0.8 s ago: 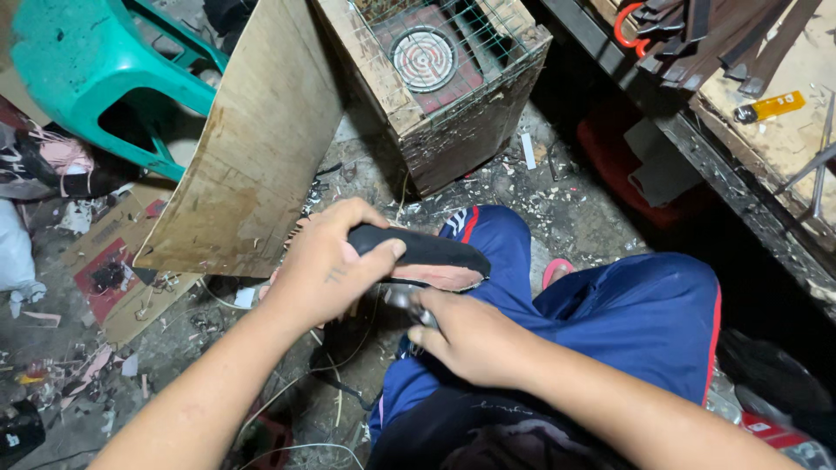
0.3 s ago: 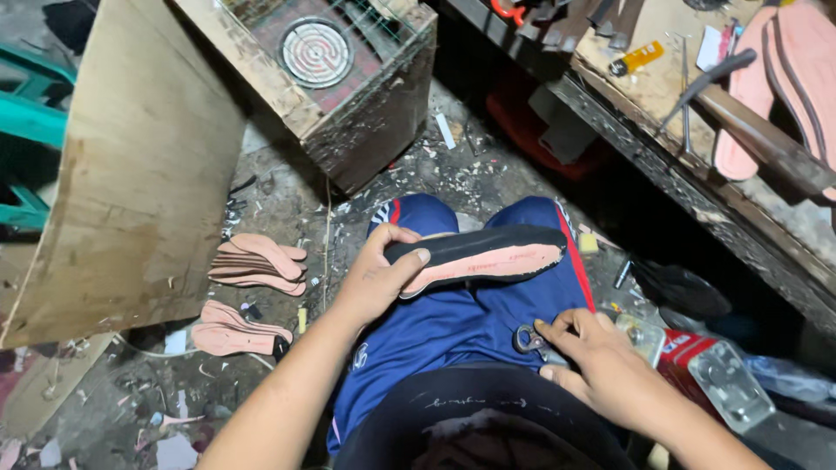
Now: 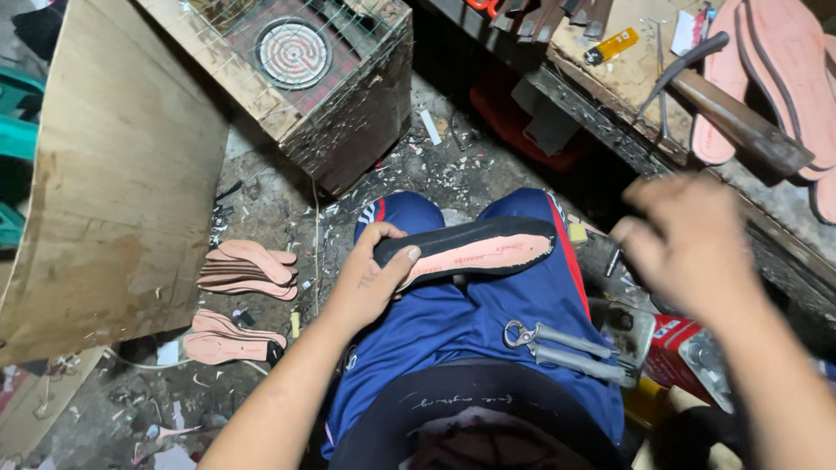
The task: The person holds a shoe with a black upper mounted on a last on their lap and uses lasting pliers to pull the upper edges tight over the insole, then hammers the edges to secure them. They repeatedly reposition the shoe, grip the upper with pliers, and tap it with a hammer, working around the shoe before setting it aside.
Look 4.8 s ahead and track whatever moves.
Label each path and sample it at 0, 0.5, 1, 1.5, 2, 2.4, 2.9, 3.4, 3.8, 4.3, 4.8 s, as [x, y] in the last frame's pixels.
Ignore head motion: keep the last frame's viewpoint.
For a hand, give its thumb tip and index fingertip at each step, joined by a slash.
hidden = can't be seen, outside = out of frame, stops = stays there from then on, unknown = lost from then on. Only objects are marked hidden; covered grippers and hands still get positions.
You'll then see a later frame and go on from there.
black shoe on a last with pink insole: [464, 251] [467, 248] [477, 239] [482, 234] [474, 235] [475, 247] [452, 287] [486, 291] [486, 289] [496, 290] [508, 283]
grey metal lasting pliers: [564, 351] [564, 351] [564, 351] [564, 351] [564, 351] [564, 351] [564, 351] [585, 325] [575, 232] [589, 262] [560, 270]
wooden-handled cobbler's hammer: [725, 111] [723, 94] [566, 261] [492, 248] [527, 249] [690, 120] [747, 124] stops
left hand: [414, 257]/[404, 242] [416, 255]/[406, 236] [440, 275]/[421, 216] [436, 275]/[421, 216] [434, 270]/[419, 213] [433, 290]/[414, 225] [446, 231]/[458, 179] [537, 232]/[545, 203] [528, 235]/[539, 209] [530, 255]/[544, 212] [542, 271]/[557, 224]
right hand: [618, 235]/[631, 201] [714, 101]/[739, 91] [528, 289]/[537, 258] [501, 289]/[520, 269] [499, 272]/[504, 239] [670, 163]/[704, 118] [620, 231]/[632, 225] [573, 305]/[557, 311] [543, 253]/[568, 221] [566, 273]/[575, 252] [568, 296]/[571, 281]

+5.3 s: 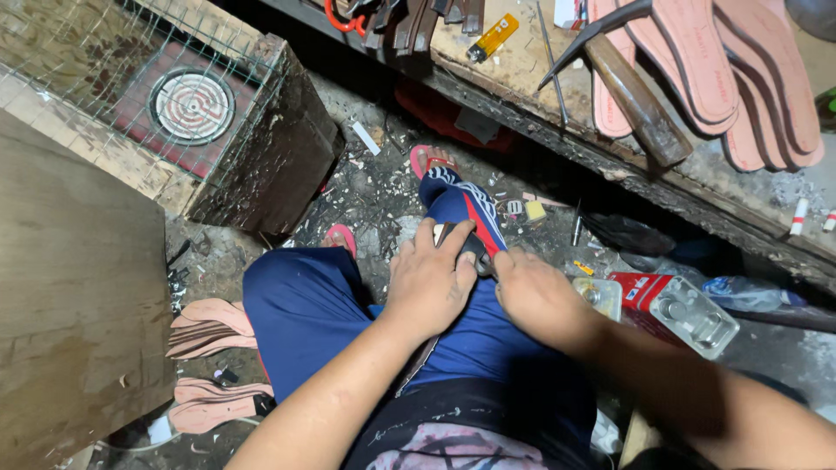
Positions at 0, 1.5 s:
black shoe on a last with pink insole: [436, 300] [407, 314]
grey metal lasting pliers: [489, 266] [445, 315]
left hand: [470, 263]/[470, 222] [419, 325]/[412, 273]
right hand: [501, 285]/[504, 267] [448, 339]/[453, 313]

